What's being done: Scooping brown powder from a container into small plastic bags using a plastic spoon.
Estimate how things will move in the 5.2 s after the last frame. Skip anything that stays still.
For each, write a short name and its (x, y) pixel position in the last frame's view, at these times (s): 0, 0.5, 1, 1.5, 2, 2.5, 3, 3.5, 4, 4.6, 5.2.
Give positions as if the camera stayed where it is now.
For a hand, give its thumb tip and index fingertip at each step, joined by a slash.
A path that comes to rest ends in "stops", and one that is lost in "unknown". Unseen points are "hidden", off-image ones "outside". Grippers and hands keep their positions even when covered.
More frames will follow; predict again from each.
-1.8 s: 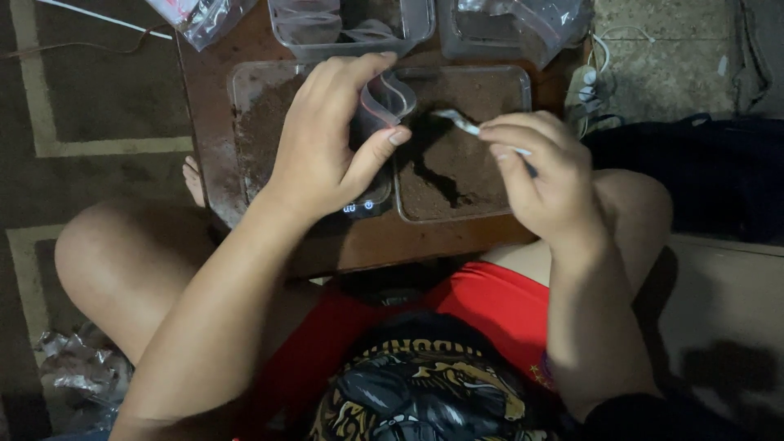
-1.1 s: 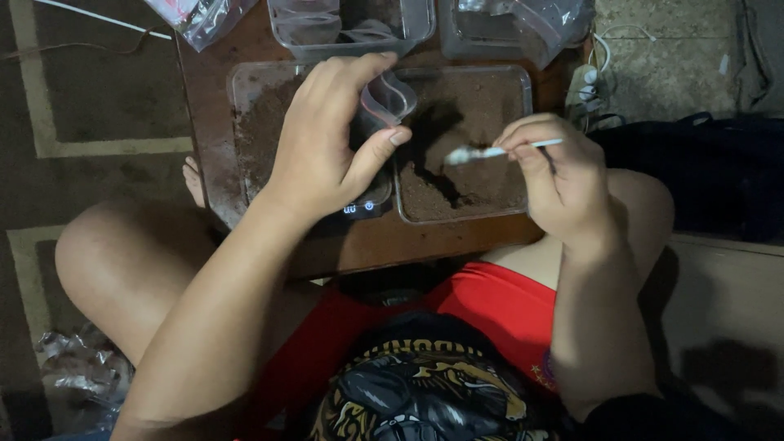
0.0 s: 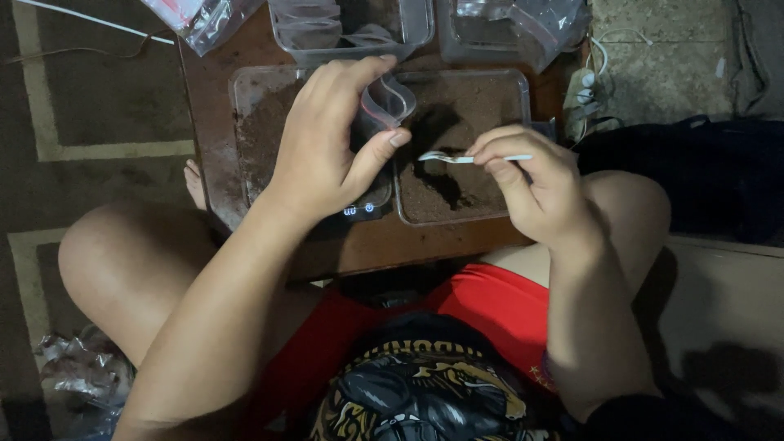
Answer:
white plastic spoon: (468, 159) (491, 156) (496, 133) (475, 142) (488, 157) (496, 151) (508, 147) (510, 134) (516, 144) (492, 160) (509, 152)
right hand: (490, 156)/(477, 162) (518, 143)/(505, 150) (526, 138)/(513, 135) (497, 147)/(484, 143) (506, 148)/(503, 147) (523, 143)/(510, 145) (540, 134)/(525, 135) (540, 129)/(527, 124) (546, 133)/(529, 134) (508, 147)/(503, 147) (531, 143)/(520, 139)

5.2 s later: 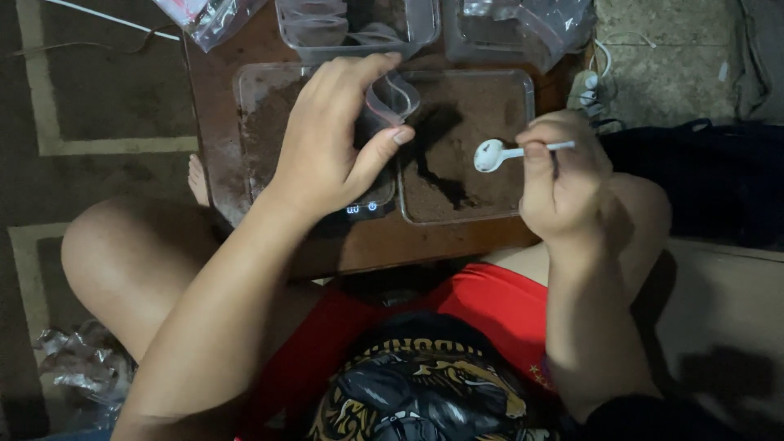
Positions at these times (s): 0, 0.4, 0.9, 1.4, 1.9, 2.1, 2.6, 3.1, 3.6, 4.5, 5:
white plastic spoon: (514, 152) (514, 149) (510, 149) (496, 162) (494, 150) (509, 139) (493, 143) (503, 141) (484, 147) (464, 152) (477, 160)
right hand: (537, 143)/(525, 139) (536, 136)/(525, 137) (527, 137)/(520, 140) (506, 144)/(502, 145) (507, 141)/(500, 139) (541, 139)/(524, 135) (514, 139)/(502, 135) (530, 140)/(516, 134) (497, 143)/(490, 143) (479, 148)/(469, 152) (499, 147)/(489, 155)

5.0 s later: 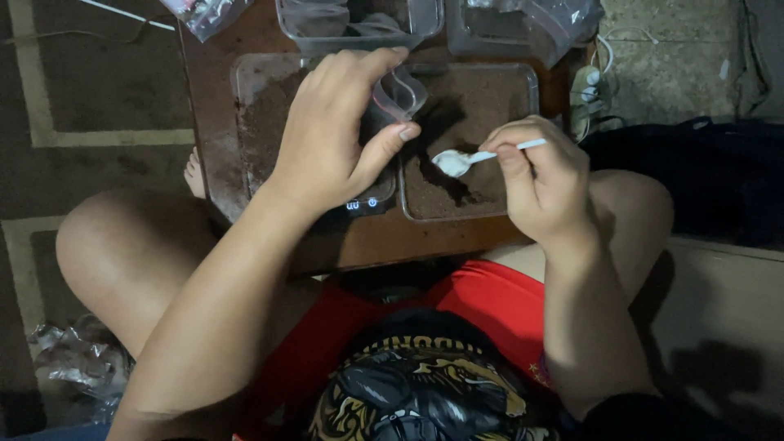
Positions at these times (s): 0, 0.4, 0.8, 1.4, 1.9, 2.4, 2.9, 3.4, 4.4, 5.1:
white plastic spoon: (481, 156) (472, 156) (463, 142) (514, 142) (546, 121) (523, 126) (540, 130) (541, 121) (566, 105) (550, 104)
small clear zip bag: (396, 98) (395, 98) (398, 101) (400, 102) (409, 117) (412, 128) (411, 122) (407, 120) (388, 91) (325, 82)
left hand: (416, 128)/(401, 58) (415, 128)/(400, 58) (419, 128)/(404, 59) (418, 131)/(404, 63) (427, 142)/(415, 75) (431, 153)/(427, 91) (429, 144)/(420, 83) (424, 141)/(418, 81) (405, 117)/(400, 51) (324, 86)/(357, 24)
right hand: (504, 143)/(493, 151) (491, 148)/(480, 151) (484, 147)/(469, 149) (535, 136)/(525, 136) (601, 100)/(576, 110) (588, 118)/(562, 123) (581, 118)/(561, 124) (600, 101)/(576, 109) (639, 121)/(612, 115) (618, 111)/(592, 108)

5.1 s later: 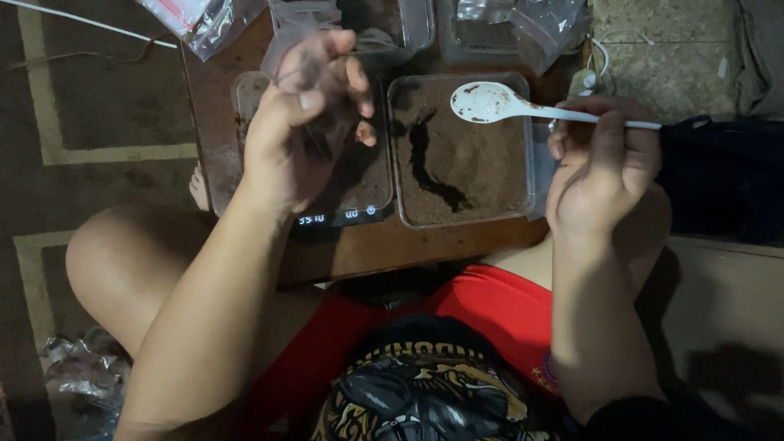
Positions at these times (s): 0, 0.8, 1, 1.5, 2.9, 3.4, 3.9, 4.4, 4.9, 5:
white plastic spoon: (541, 111) (539, 112) (538, 113) (499, 137) (484, 143) (481, 140) (474, 153) (499, 153) (475, 166) (491, 152)
small clear zip bag: (321, 98) (351, 123) (343, 118) (345, 110) (319, 61) stops
left hand: (320, 102)/(350, 42) (367, 147)/(378, 100) (354, 112)/(359, 76) (352, 118)/(372, 69) (358, 78)/(313, 21) (350, 74)/(304, 19) stops
right hand: (607, 116)/(582, 114) (603, 113)/(577, 112) (605, 114)/(573, 115) (531, 133)/(514, 132) (512, 132)/(498, 132) (504, 139)/(491, 136) (491, 151)/(481, 152) (536, 146)/(513, 147) (495, 157)/(482, 158) (514, 145)/(504, 146)

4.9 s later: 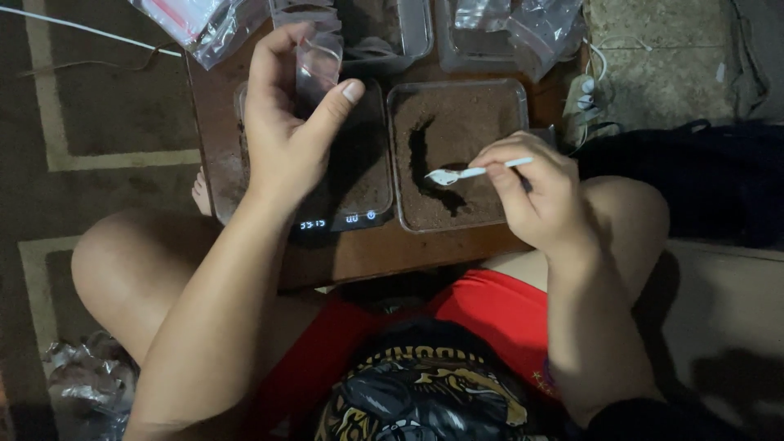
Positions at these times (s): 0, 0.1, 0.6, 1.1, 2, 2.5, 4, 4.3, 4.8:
white plastic spoon: (472, 172) (487, 158) (513, 154) (489, 150) (467, 163) (499, 142) (535, 132) (488, 148) (489, 148)
small clear zip bag: (317, 70) (315, 69) (314, 72) (321, 76) (405, 142) (390, 125) (400, 133) (407, 143) (407, 140)
left hand: (353, 85)/(309, 32) (351, 83)/(308, 33) (352, 85)/(308, 34) (358, 88)/(314, 34) (426, 167)/(413, 106) (415, 157)/(389, 87) (420, 161)/(400, 97) (426, 168)/(412, 107) (425, 168)/(410, 103)
right hand: (491, 162)/(479, 164) (509, 151)/(499, 152) (550, 140)/(528, 147) (509, 139)/(499, 137) (498, 179)/(486, 170) (529, 127)/(513, 131) (599, 116)/(575, 126) (531, 156)/(506, 158) (510, 141)/(498, 139)

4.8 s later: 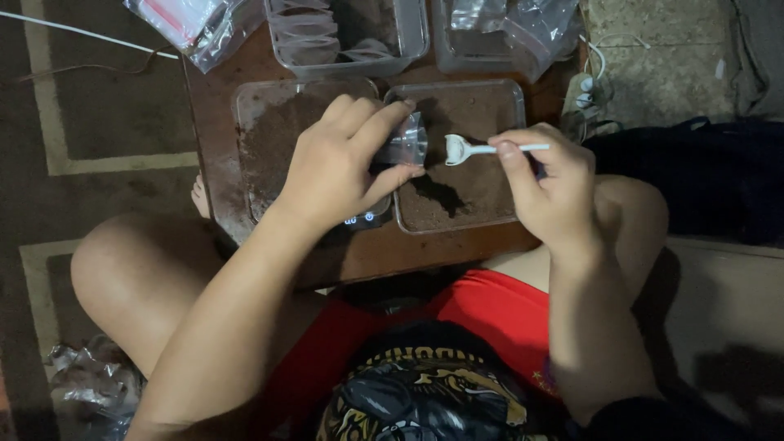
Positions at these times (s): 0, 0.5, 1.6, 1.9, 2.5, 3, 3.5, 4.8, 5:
white plastic spoon: (485, 148) (529, 129) (521, 134) (509, 139) (505, 144) (521, 134) (482, 161) (532, 142) (554, 130)
small clear zip bag: (403, 141) (403, 141) (401, 138) (403, 142) (397, 127) (396, 130) (405, 143) (404, 139) (389, 132)
left hand: (421, 169)/(405, 105) (420, 169)/(404, 103) (419, 166)/(401, 100) (422, 170)/(407, 106) (415, 159)/(395, 92) (411, 158)/(396, 94) (420, 168)/(408, 106) (415, 159)/(405, 105) (412, 158)/(392, 95)
right hand: (506, 142)/(495, 140) (594, 118)/(572, 127) (576, 119)/(561, 120) (569, 134)/(546, 141) (538, 142)/(522, 145) (576, 120)/(556, 127) (522, 178)/(505, 167) (590, 162)/(565, 155) (615, 138)/(589, 133)

